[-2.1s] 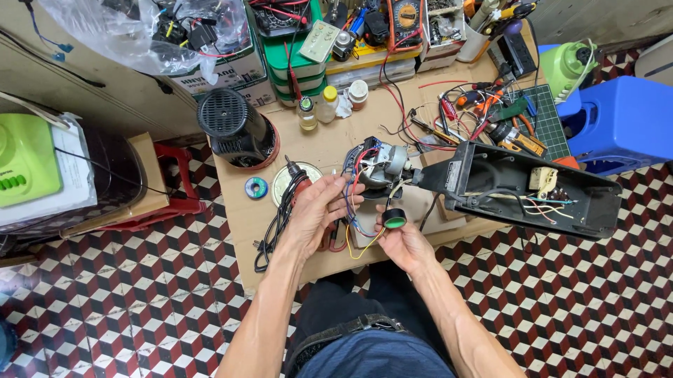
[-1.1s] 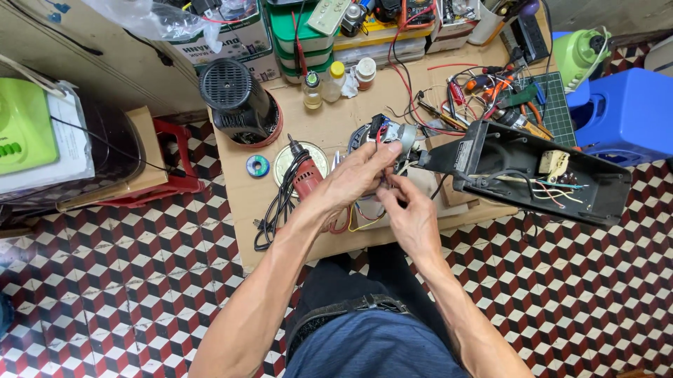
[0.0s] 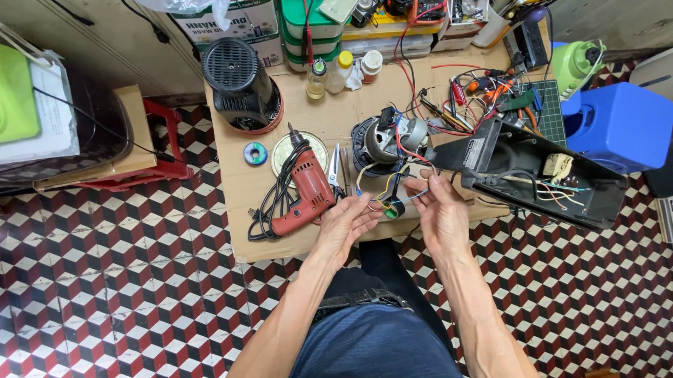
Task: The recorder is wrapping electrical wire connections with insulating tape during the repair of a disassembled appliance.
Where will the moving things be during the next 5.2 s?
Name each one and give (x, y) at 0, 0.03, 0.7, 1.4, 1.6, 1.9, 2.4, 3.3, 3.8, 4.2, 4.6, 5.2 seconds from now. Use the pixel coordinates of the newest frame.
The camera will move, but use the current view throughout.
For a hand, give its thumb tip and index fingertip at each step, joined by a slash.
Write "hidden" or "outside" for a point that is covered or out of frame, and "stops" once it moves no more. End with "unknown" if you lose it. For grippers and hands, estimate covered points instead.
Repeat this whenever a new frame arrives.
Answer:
black electrical tape roll with green core: (393, 210) (393, 210) (393, 210) (393, 210) (393, 210) (389, 207) (403, 203) (395, 194) (401, 186) (396, 186) (398, 195) (410, 207)
bundle of colored motor wires: (387, 195) (387, 195) (382, 186) (377, 184) (370, 194) (370, 194) (374, 201) (370, 212) (368, 213) (371, 205) (369, 201) (372, 216)
left hand: (364, 197)/(370, 200) (364, 196)/(370, 200) (372, 191)/(378, 183) (366, 190)/(373, 180) (356, 196)/(361, 188) (353, 211)/(358, 206) (380, 210)/(373, 198) (371, 211)/(369, 215) (365, 199)/(372, 209) (383, 191)/(380, 204) (391, 207)/(373, 190) (410, 281)/(407, 264)
right hand: (434, 178)/(426, 173) (433, 179)/(423, 173) (395, 193)/(396, 174) (406, 181)/(404, 161) (416, 190)/(404, 185) (390, 204)/(383, 195) (388, 212)/(386, 197) (386, 209)/(378, 195) (395, 194)/(385, 194) (393, 195)/(386, 195) (394, 200)/(385, 191) (410, 205)/(403, 206)

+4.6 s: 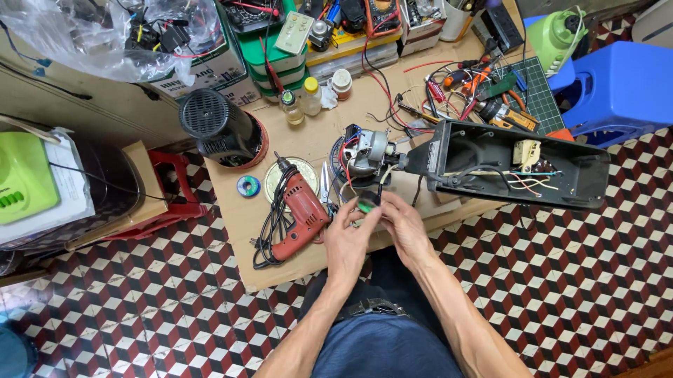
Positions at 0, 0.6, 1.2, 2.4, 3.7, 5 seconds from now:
black electrical tape roll with green core: (367, 204) (379, 214) (385, 220) (393, 221) (394, 219) (370, 206)
bundle of colored motor wires: (355, 210) (361, 224) (365, 224) (362, 214) (362, 214) (359, 220)
left hand: (376, 213)/(359, 198) (409, 283)/(405, 265) (377, 223)/(381, 222) (364, 214)/(367, 213) (353, 214)/(357, 214) (360, 221)/(364, 218)
right hand: (381, 204)/(373, 196) (396, 207)/(391, 209) (392, 209)/(391, 217) (393, 218)/(390, 226) (394, 213)/(380, 211) (382, 208)/(374, 208)

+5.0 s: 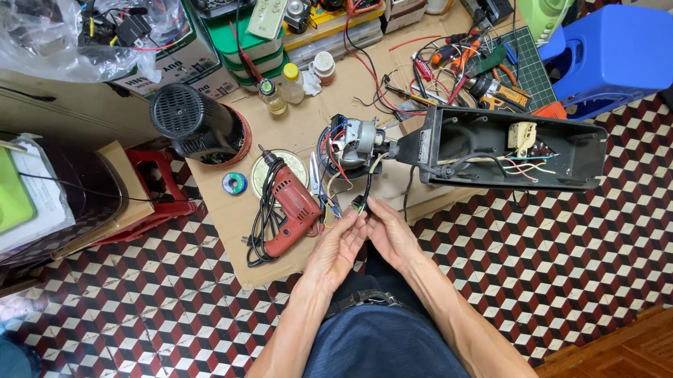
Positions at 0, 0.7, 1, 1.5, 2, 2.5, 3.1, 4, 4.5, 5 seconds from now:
black electrical tape roll with green core: (359, 203) (349, 196) (353, 191) (356, 190) (391, 211) (390, 221) (354, 196) (353, 190) (360, 181) (369, 186)
left hand: (350, 215)/(354, 211) (357, 218)/(362, 213) (357, 218)/(362, 207) (358, 216)/(359, 203) (345, 210)/(348, 200) (349, 213)/(352, 202) (351, 218)/(355, 211) (362, 219)/(366, 203) (354, 217)/(360, 205) (349, 217)/(359, 207)
right hand: (372, 200)/(364, 200) (361, 183)/(346, 187) (375, 179)/(356, 183) (362, 186)/(367, 176) (393, 220)/(395, 217) (389, 228)/(395, 221) (350, 203)/(353, 195) (374, 206)/(373, 187) (377, 188)/(367, 185) (391, 174)/(375, 175)

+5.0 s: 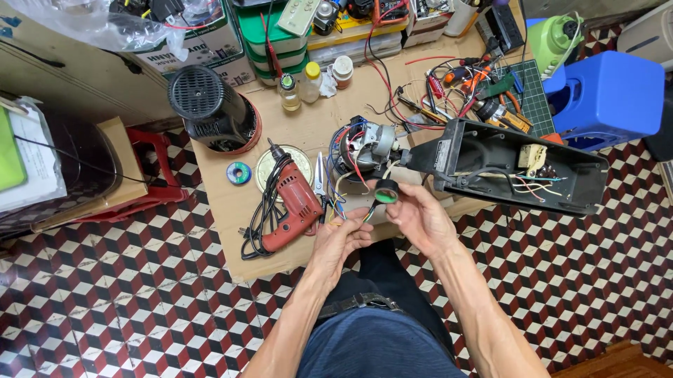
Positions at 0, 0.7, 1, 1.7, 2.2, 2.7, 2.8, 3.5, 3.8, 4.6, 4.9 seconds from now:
black electrical tape roll with green core: (386, 192) (401, 215) (402, 215) (385, 219) (359, 201) (361, 201) (361, 202) (360, 192) (356, 204) (354, 197) (355, 194)
left hand: (358, 221)/(367, 213) (371, 217)/(376, 218) (366, 216)/(364, 215) (365, 210)/(374, 214) (368, 217)/(376, 215) (352, 233)/(354, 228) (351, 228)/(356, 227) (356, 222)/(368, 218) (343, 214)/(354, 215) (344, 197)/(347, 199) (339, 194)/(344, 198)
right hand: (405, 183)/(390, 183) (403, 212)/(399, 209) (400, 218)/(401, 212) (388, 217)/(385, 210) (365, 208)/(358, 192) (363, 203)/(362, 195) (366, 204)/(362, 197) (396, 197)/(383, 193) (385, 181)/(372, 182) (369, 189)/(366, 183) (369, 187)/(365, 182)

